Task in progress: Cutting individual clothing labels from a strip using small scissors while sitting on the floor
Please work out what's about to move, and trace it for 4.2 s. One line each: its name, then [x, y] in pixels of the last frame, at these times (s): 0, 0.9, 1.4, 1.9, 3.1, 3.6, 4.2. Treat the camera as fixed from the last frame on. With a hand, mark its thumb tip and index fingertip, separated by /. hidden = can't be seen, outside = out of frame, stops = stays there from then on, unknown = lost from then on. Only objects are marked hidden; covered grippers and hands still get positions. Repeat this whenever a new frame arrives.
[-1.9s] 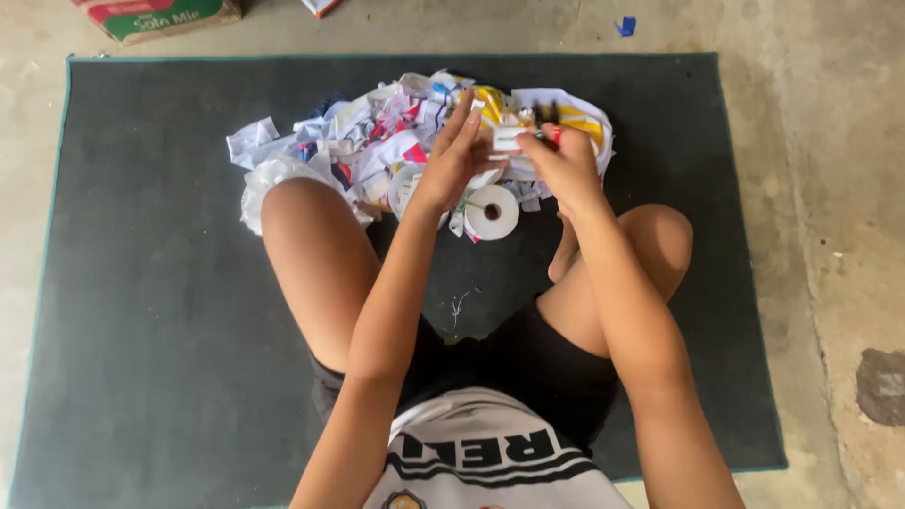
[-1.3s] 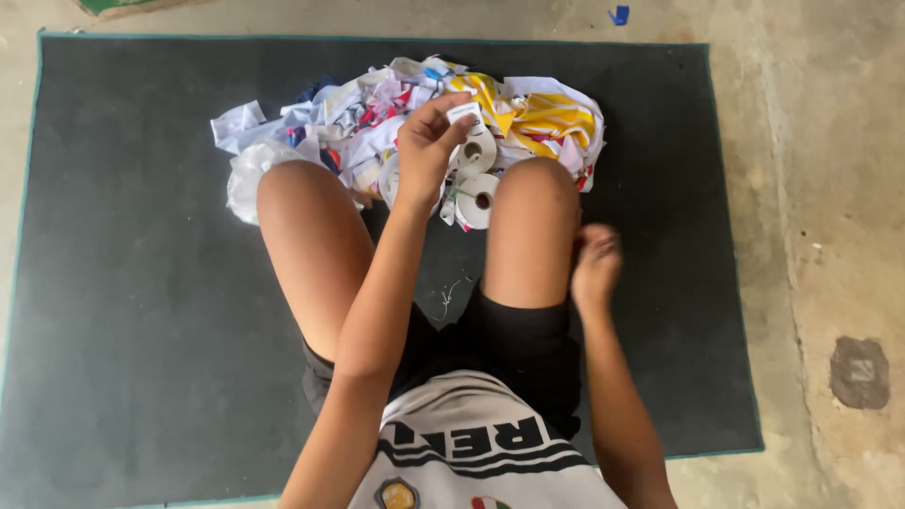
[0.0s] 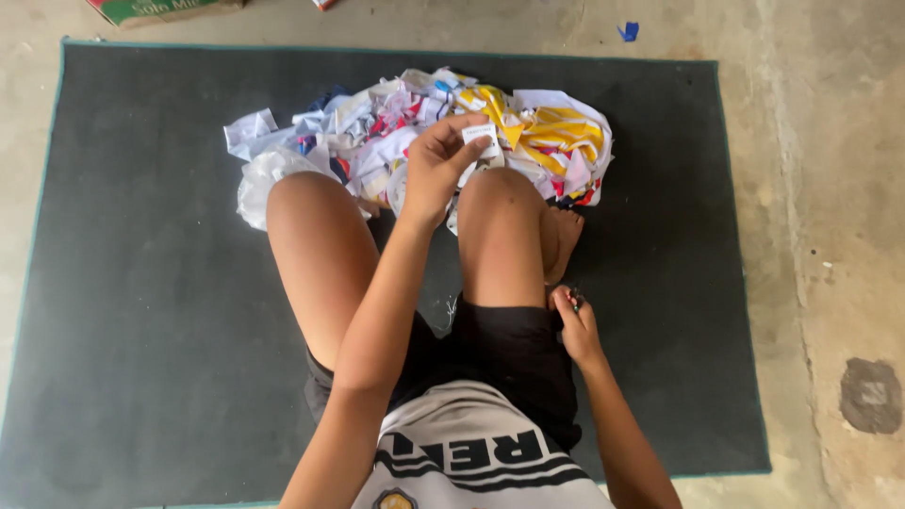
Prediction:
small thread snips with red and green handles: [574, 298] [574, 111] [550, 141] [547, 128] [526, 147] [516, 148] [515, 147]
white printed label strip: [479, 140] [507, 132] [488, 146] [484, 148] [494, 163] stops
left hand: [489, 139]/[483, 115] [508, 174]/[492, 74] [494, 147]/[486, 90] [491, 145]/[493, 102] [503, 171]/[505, 113] stops
right hand: [556, 293]/[547, 306] [546, 105]/[521, 105] [527, 135]/[493, 146] [530, 138]/[531, 138] [537, 115]/[536, 149] [528, 117]/[529, 144] [529, 115]/[527, 141]

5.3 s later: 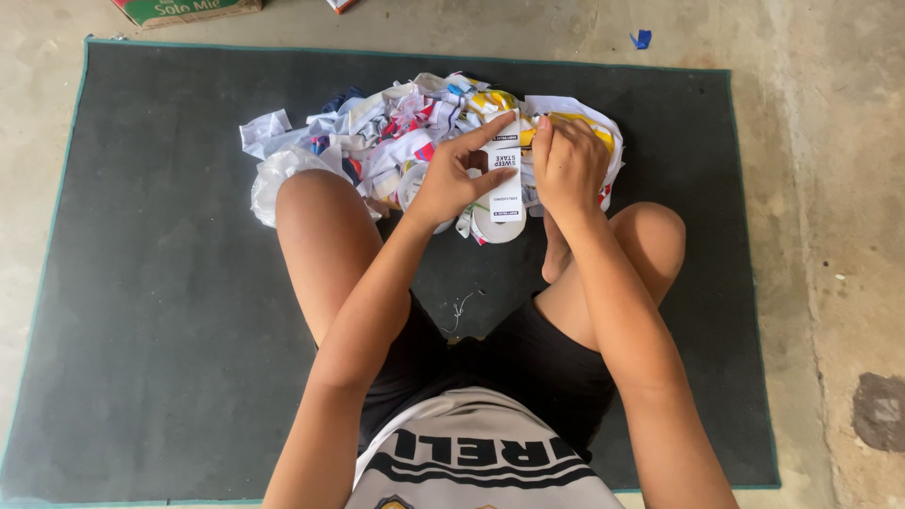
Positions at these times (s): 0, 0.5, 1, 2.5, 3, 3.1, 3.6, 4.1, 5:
small thread snips with red and green handles: [526, 150] [526, 150] [523, 151] [542, 138] [584, 117] [591, 110] [598, 109] [588, 111] [572, 114]
white printed label strip: [505, 168] [506, 168] [506, 166] [503, 130] [529, 128] [531, 131] [538, 129] [533, 130] [524, 131]
single white clothing label: hidden hidden hidden [504, 192] [499, 191] [488, 185] [430, 187] [428, 190] hidden
left hand: [513, 173]/[509, 114] [514, 174]/[511, 114] [516, 177]/[514, 116] [512, 178]/[511, 112] [506, 176]/[515, 133] [487, 164]/[496, 134] [433, 213]/[419, 216] [423, 187]/[413, 191] [505, 146]/[488, 110]
right hand: [543, 118]/[542, 146] [542, 119]/[544, 148] [536, 122]/[541, 149] [558, 111]/[529, 145] [548, 115]/[556, 124] [555, 110]/[565, 117] [560, 106]/[567, 115] [552, 104]/[561, 120] [541, 113]/[548, 128]

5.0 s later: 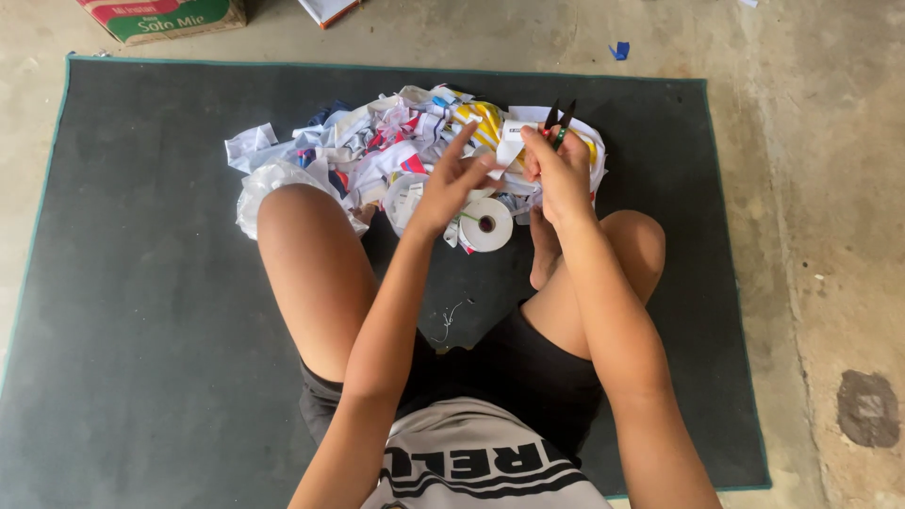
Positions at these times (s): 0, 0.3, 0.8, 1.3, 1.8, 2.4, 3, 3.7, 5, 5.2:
small thread snips with red and green handles: [556, 127] [535, 139] [518, 154] [483, 191] [526, 205] [547, 198] [535, 169] [543, 168] [521, 169] [521, 170]
white printed label strip: [509, 144] [503, 139] [484, 136] [450, 137] [474, 128] [450, 150] [495, 153] [492, 173] [501, 190] [501, 191]
left hand: [491, 159]/[474, 124] [515, 156]/[496, 112] [492, 151]/[479, 101] [430, 123]/[412, 74] [465, 125]/[428, 70] [460, 133]/[446, 98] [489, 160]/[482, 105] [491, 182]/[490, 121] [514, 194]/[518, 143] [514, 197]/[519, 144]
right hand: [525, 127]/[532, 141] [508, 145]/[518, 155] [484, 166]/[504, 178] [470, 207]/[482, 203] [531, 222]/[551, 217] [530, 210]/[545, 211] [508, 183]/[520, 185] [559, 143]/[534, 180] [527, 159]/[543, 180] [526, 158]/[542, 181]

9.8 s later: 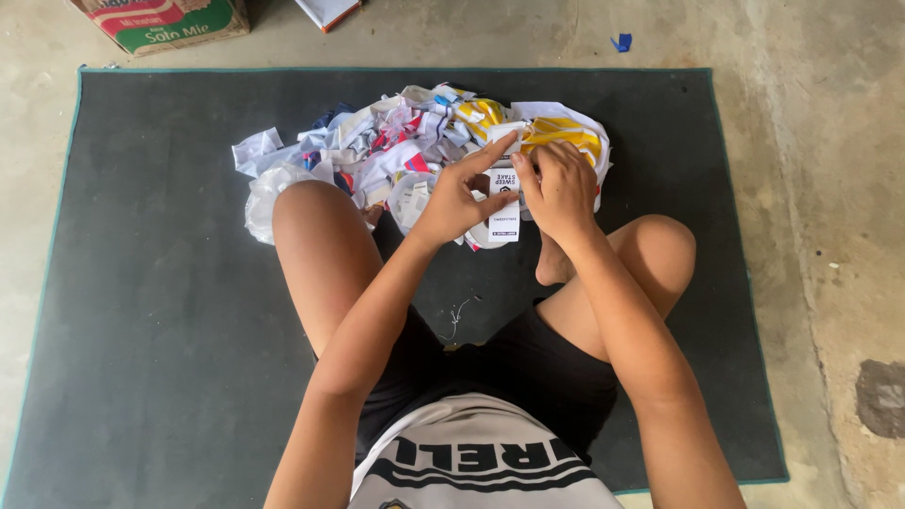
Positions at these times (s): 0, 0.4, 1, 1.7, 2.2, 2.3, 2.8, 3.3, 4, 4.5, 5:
small thread snips with red and green handles: [511, 163] [510, 163] [545, 158] [570, 146] [564, 147] [566, 146] [526, 162] [631, 232] [578, 262] [559, 265] [551, 259]
white printed label strip: [505, 185] [506, 185] [504, 144] [516, 155] [516, 157] [518, 156] [498, 160] [461, 160] [476, 166] stops
single white clothing label: hidden hidden [502, 207] [414, 190] [406, 188] hidden hidden hidden hidden hidden hidden
left hand: [516, 196]/[516, 130] [515, 196]/[515, 131] [510, 195]/[502, 129] [415, 186]/[408, 190] [407, 185]/[400, 187] [412, 191]/[387, 198] [470, 138]/[486, 113] [455, 133]/[462, 121] [477, 141]/[484, 128] stops
right hand: [512, 155]/[533, 172] [511, 156]/[531, 171] [558, 134]/[536, 161] [591, 111]/[543, 115] [582, 116]/[542, 121] [581, 115]/[542, 120] [517, 144]/[508, 172] [612, 195]/[604, 191] [547, 272]/[538, 263] [540, 256]/[531, 249] [526, 247]/[526, 237]

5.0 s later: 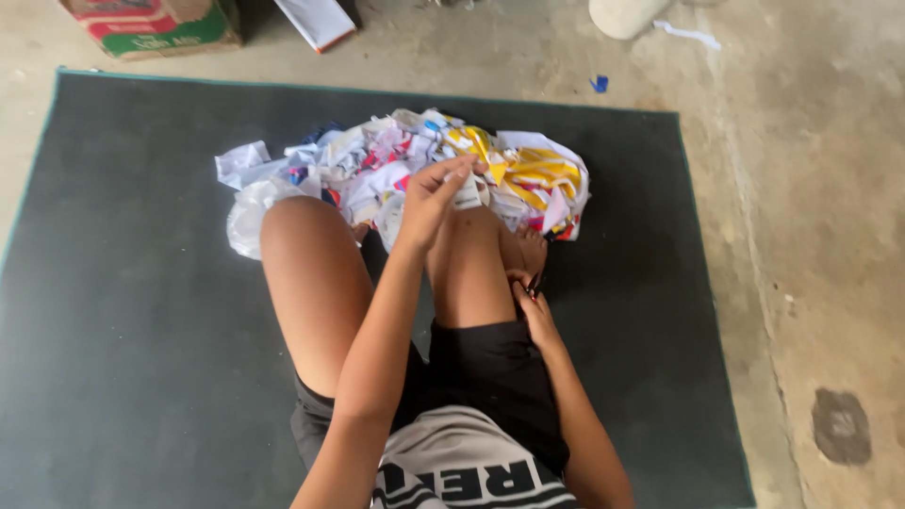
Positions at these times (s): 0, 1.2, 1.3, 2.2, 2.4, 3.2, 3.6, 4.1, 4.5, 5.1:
small thread snips with red and green handles: [533, 287] [562, 160] [556, 154] [525, 173] [533, 179] [516, 187] stops
white printed label strip: [467, 191] [486, 149] [484, 147] [493, 207] [488, 197] [493, 203] stops
left hand: [465, 168]/[472, 155] [494, 166]/[486, 120] [493, 169]/[485, 122] [498, 206]/[501, 165] [494, 200]/[495, 155] [501, 208]/[502, 157] stops
right hand: [509, 275]/[509, 264] [558, 171]/[558, 173] [549, 164]/[546, 165] [501, 191]/[511, 198] [544, 155]/[512, 183] [532, 163]/[527, 197] stops

